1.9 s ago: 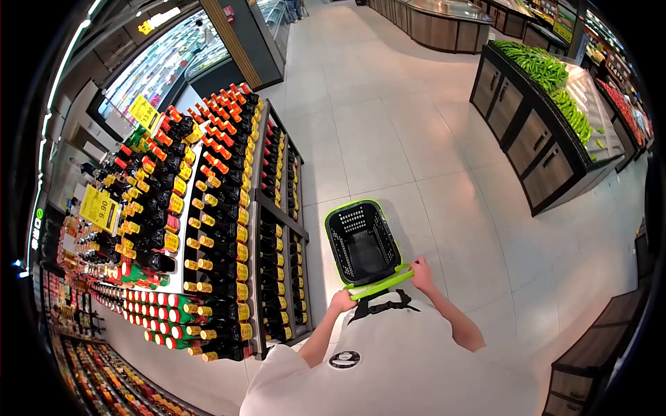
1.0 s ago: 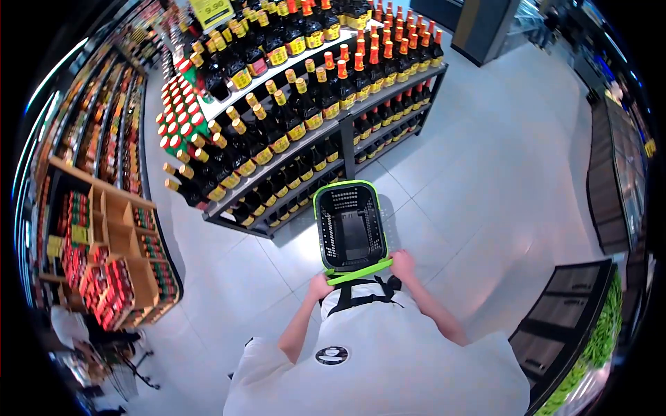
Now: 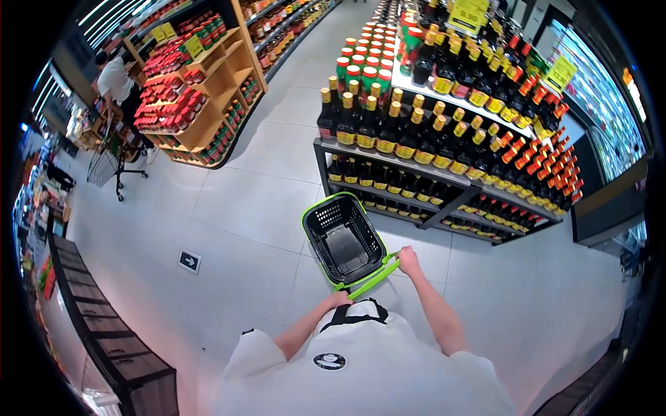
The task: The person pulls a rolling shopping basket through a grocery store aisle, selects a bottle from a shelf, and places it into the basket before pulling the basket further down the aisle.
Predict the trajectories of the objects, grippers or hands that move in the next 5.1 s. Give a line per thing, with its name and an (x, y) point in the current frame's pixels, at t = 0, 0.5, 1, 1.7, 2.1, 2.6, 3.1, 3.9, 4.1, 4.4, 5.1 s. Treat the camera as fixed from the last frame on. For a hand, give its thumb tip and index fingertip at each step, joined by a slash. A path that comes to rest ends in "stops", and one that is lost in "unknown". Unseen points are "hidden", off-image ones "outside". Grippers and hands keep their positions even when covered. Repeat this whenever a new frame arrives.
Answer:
black and green rolling shopping basket: (344, 239) (311, 239) (295, 228) (270, 171) (241, 163) (233, 154) (253, 126) (258, 96) (258, 94) (266, 93) (301, 77)
left hand: (354, 304)/(347, 298) (320, 284)/(315, 286) (289, 264)/(288, 265) (268, 194)/(263, 198) (228, 203)/(221, 197) (203, 205)/(201, 191) (206, 171)/(206, 162) (209, 132)/(211, 129) (213, 131)/(214, 129) (216, 131)/(216, 131) (255, 113)/(253, 113)
right hand: (400, 260)/(398, 261) (353, 236)/(351, 235) (328, 226)/(329, 221) (320, 211)/(326, 210) (270, 224)/(278, 224) (234, 225)/(239, 225) (225, 189)/(229, 191) (227, 150)/(234, 152) (226, 144)/(233, 145) (235, 143)/(237, 144) (280, 120)/(283, 121)

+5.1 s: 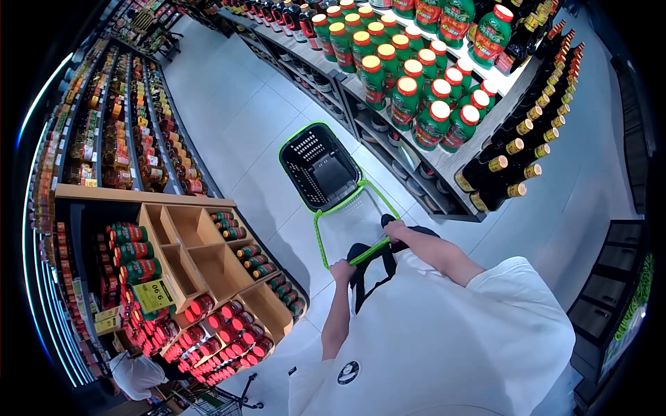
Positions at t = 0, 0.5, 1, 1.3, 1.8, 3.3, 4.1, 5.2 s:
black and green rolling shopping basket: (321, 167) (302, 144) (270, 122) (260, 112) (252, 85) (222, 63) (210, 50) (191, 46)
left hand: (351, 266)/(346, 267) (340, 243)/(337, 244) (302, 202)/(302, 203) (285, 185)/(286, 186) (277, 145)/(276, 147) (236, 98)/(238, 99) (218, 76)/(219, 77) (185, 69)/(185, 67)
right hand: (394, 240)/(393, 235) (382, 213)/(382, 210) (342, 172)/(341, 169) (322, 153)/(320, 151) (310, 115)/(309, 114) (263, 68)/(264, 69) (241, 54)/(240, 54) (209, 55)/(211, 55)

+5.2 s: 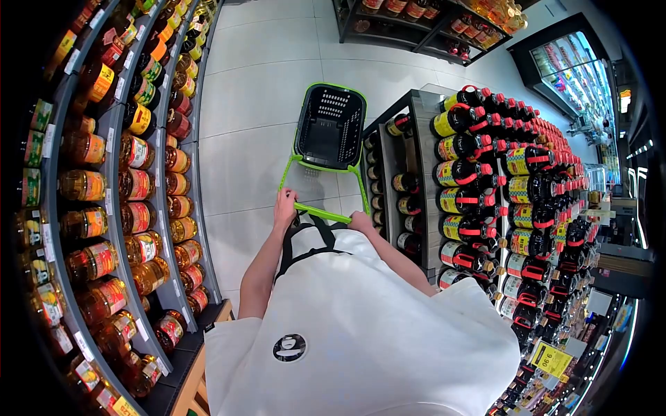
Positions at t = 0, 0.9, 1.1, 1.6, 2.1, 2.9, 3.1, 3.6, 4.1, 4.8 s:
black and green rolling shopping basket: (330, 128) (332, 83) (342, 74) (350, 53) (341, 41) (388, 54) (400, 56) (423, 57) (446, 55) (469, 67)
left hand: (291, 206)/(295, 199) (283, 127)/(286, 123) (287, 103)/(292, 101) (280, 75)/(287, 76) (267, 50)/(271, 51) (305, 41)/(309, 44) (316, 40)/(319, 42) (347, 33)/(350, 34) (384, 27)/(384, 28) (416, 35)/(415, 36)
right hand: (351, 225)/(352, 222) (324, 161)/(326, 161) (322, 140)/(327, 142) (308, 117)/(312, 121) (277, 86)/(282, 89) (314, 72)/(316, 74) (326, 74)/(327, 76) (354, 59)/(356, 62) (389, 56)/(390, 57) (422, 62)/(423, 64)

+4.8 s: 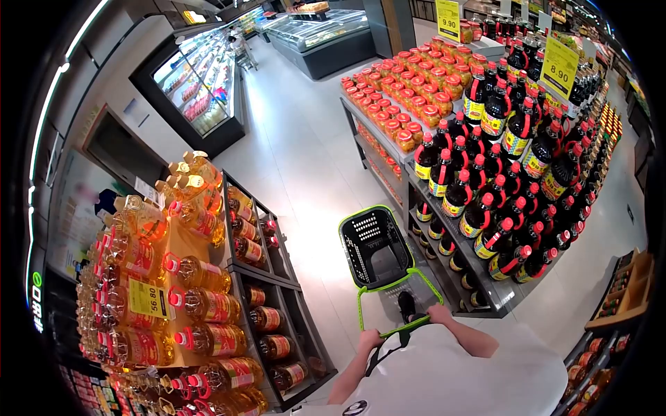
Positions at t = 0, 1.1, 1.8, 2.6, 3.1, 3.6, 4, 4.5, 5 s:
black and green rolling shopping basket: (376, 248) (354, 199) (337, 176) (328, 149) (317, 140) (305, 142) (304, 156) (311, 183) (326, 201)
left hand: (382, 340)/(377, 339) (364, 287)/(361, 287) (334, 247)/(334, 247) (310, 205)/(312, 205) (301, 194)/(300, 194) (271, 183)/(271, 183) (267, 181)/(265, 180) (292, 186)/(293, 185) (309, 192)/(309, 192)
right hand: (431, 319)/(428, 316) (412, 269)/(414, 270) (381, 232)/(381, 234) (351, 199)/(353, 200) (337, 186)/(338, 187) (301, 189)/(305, 189) (286, 197)/(290, 200) (287, 215)/(292, 222) (293, 235)/(298, 241)

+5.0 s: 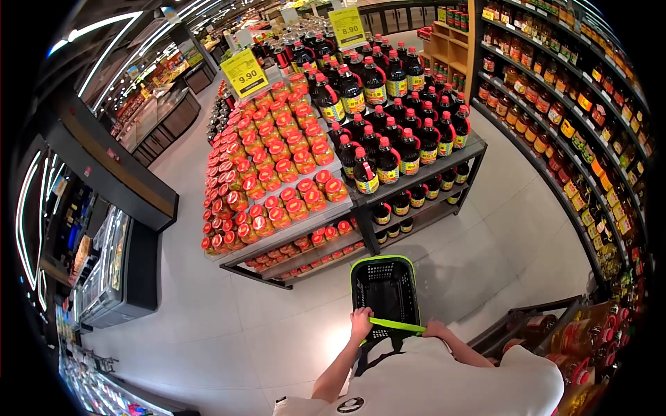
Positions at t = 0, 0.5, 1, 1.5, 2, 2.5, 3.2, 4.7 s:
black and green rolling shopping basket: (384, 296) (403, 283) (377, 280) (366, 285) (379, 295) (391, 285) (416, 269) (475, 229)
left hand: (371, 316)/(371, 315) (387, 301)/(388, 300) (344, 298)/(345, 297) (338, 303)/(340, 297) (349, 295)/(354, 283) (328, 305)/(328, 303) (339, 308)/(343, 307) (413, 251)/(414, 251)
right hand: (423, 336)/(426, 332) (428, 338)/(431, 335) (388, 336)/(394, 335) (374, 351)/(382, 351) (360, 349)/(367, 350) (356, 349)/(361, 348) (372, 353)/(374, 350) (433, 301)/(436, 302)

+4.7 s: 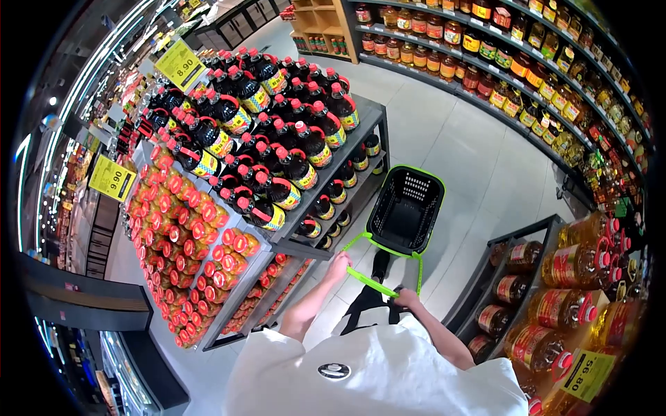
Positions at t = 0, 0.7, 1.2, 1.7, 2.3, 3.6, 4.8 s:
black and green rolling shopping basket: (405, 211) (399, 171) (411, 154) (433, 129) (435, 100) (398, 62) (347, 54)
left hand: (348, 267)/(350, 267) (357, 242)/(359, 240) (372, 233)/(371, 230) (415, 203)/(414, 204) (454, 161)/(449, 162) (439, 90)/(435, 93) (387, 76)/(385, 77)
right hand: (395, 302)/(399, 300) (412, 264)/(413, 262) (427, 251)/(426, 249) (470, 207)/(467, 202) (492, 150)/(489, 142) (451, 74)/(448, 74) (405, 61)/(403, 62)

